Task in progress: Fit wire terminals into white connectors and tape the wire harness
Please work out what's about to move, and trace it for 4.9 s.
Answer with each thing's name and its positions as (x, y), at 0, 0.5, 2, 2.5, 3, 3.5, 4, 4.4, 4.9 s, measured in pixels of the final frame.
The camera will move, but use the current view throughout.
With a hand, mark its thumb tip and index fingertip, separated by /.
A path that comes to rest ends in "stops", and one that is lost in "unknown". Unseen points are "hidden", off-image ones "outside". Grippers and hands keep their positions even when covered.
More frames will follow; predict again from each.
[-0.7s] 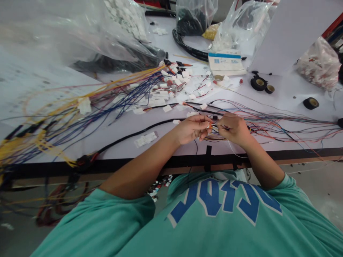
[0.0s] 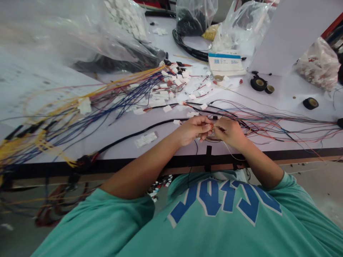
white connector with orange insert: (211, 128) (212, 127) (206, 134) (204, 126) stops
pair of thin white wires: (227, 146) (227, 146) hidden hidden (222, 135) (222, 135) (225, 138) stops
thin pinkish-red wire: hidden hidden hidden hidden hidden (220, 110) (236, 91) (217, 120) (218, 123)
left hand: (216, 129)/(212, 127) (217, 126)/(211, 125) (208, 139)/(206, 138) (191, 94)/(200, 102) (199, 99)/(202, 107) (205, 117)/(204, 115) (210, 130)/(208, 125) stops
right hand: (215, 128)/(218, 134) (216, 127)/(218, 131) (190, 51)/(188, 57) (228, 119)/(234, 125) (288, 121)/(285, 116) (221, 112)/(213, 110) (231, 102)/(222, 102) (220, 122)/(217, 126) (221, 126)/(220, 130)

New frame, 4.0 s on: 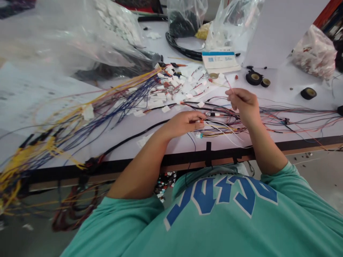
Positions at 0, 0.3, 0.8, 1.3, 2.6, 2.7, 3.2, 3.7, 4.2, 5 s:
white connector with orange insert: (202, 121) (202, 123) (202, 123) (202, 123) (204, 123) (204, 123) (201, 127) (200, 133) (200, 127) (201, 121)
pair of thin white wires: (223, 133) (225, 133) (224, 132) (224, 133) (220, 141) (220, 141) (221, 141) (222, 144) (222, 140) (223, 135)
thin pinkish-red wire: (229, 86) (214, 115) (215, 118) (213, 120) (210, 124) (210, 124) (213, 128) hidden hidden hidden
left hand: (208, 126)/(206, 122) (207, 127)/(204, 122) (207, 125)/(203, 121) (207, 126)/(204, 121) (211, 130)/(205, 124) (211, 130)/(205, 124) (205, 131)/(204, 128) (204, 141)/(202, 136) (205, 131)/(203, 133) (209, 124)/(205, 124)
right hand: (225, 96)/(217, 97) (217, 117)/(214, 122) (219, 121)/(218, 125) (218, 123)/(219, 127) (213, 127)/(215, 131) (212, 128)/(214, 132) (220, 128)/(219, 132) (233, 119)/(230, 122) (232, 121)/(230, 124) (235, 120)/(229, 119)

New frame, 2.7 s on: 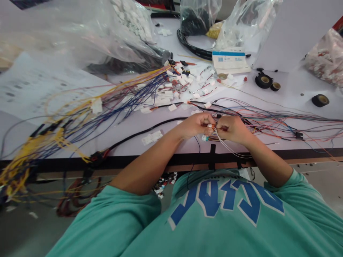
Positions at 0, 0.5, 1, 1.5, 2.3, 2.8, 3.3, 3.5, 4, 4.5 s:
white connector with orange insert: (211, 126) (207, 129) (205, 135) (205, 129) (207, 121) (206, 120) (207, 120) (207, 120) (208, 118) (206, 123)
pair of thin white wires: (226, 146) (227, 145) (227, 148) (228, 144) (229, 138) (224, 132) (227, 133) (227, 134) (229, 132) (228, 140)
small teal and white connector: (205, 138) (205, 138) hidden hidden (203, 132) (201, 130) (201, 130) (203, 129) (204, 128) hidden
left hand: (218, 134)/(212, 126) (211, 133)/(210, 130) (208, 143)/(207, 137) (210, 133)/(208, 134) (215, 126)/(211, 125) (216, 127)/(210, 125) (215, 126)/(209, 125) (215, 124)/(210, 124) (216, 123)/(210, 121) (214, 131)/(210, 130)
right hand: (218, 130)/(220, 135) (227, 131)/(225, 135) (240, 123)/(237, 126) (239, 125)/(236, 127) (242, 124)/(235, 122) (227, 130)/(223, 124) (245, 128)/(236, 125) (242, 130)/(236, 129) stops

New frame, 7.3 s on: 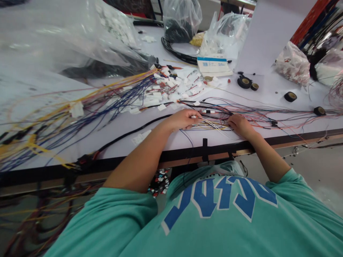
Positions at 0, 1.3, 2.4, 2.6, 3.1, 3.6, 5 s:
white connector with orange insert: (194, 116) (200, 114) (201, 112) (200, 114) (200, 112) (199, 111) (203, 116)
pair of thin white wires: (216, 128) hidden hidden hidden (224, 124) (217, 120) (224, 122)
left hand: (204, 122)/(201, 122) (203, 108)/(202, 115) (205, 111)/(205, 114) (203, 113)/(204, 114) (203, 114)/(204, 115) (202, 113)/(203, 114) (207, 118)/(207, 116)
right hand: (229, 122)/(226, 125) (209, 114)/(208, 117) (209, 115)/(209, 119) (205, 121)/(203, 120) (218, 134)/(213, 134) (213, 140)/(215, 134) (237, 142)/(237, 146)

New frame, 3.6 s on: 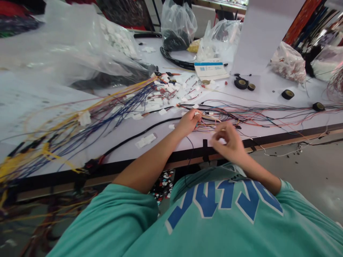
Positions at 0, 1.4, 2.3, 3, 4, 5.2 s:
white connector with orange insert: (197, 114) (202, 118) (202, 120) (203, 122) (203, 123) (201, 120)
pair of thin white wires: (216, 121) (223, 122) (222, 119) (237, 125) (239, 128) (235, 130)
left hand: (201, 115)/(202, 116) (206, 119)/(205, 118) (211, 128)/(207, 120) (211, 128)/(208, 121) (213, 131)/(208, 123) (212, 124)/(206, 121)
right hand: (212, 140)/(213, 133) (236, 141)/(236, 145) (227, 123)/(223, 126) (220, 128)/(219, 129) (218, 126)/(213, 126) (214, 147)/(214, 146)

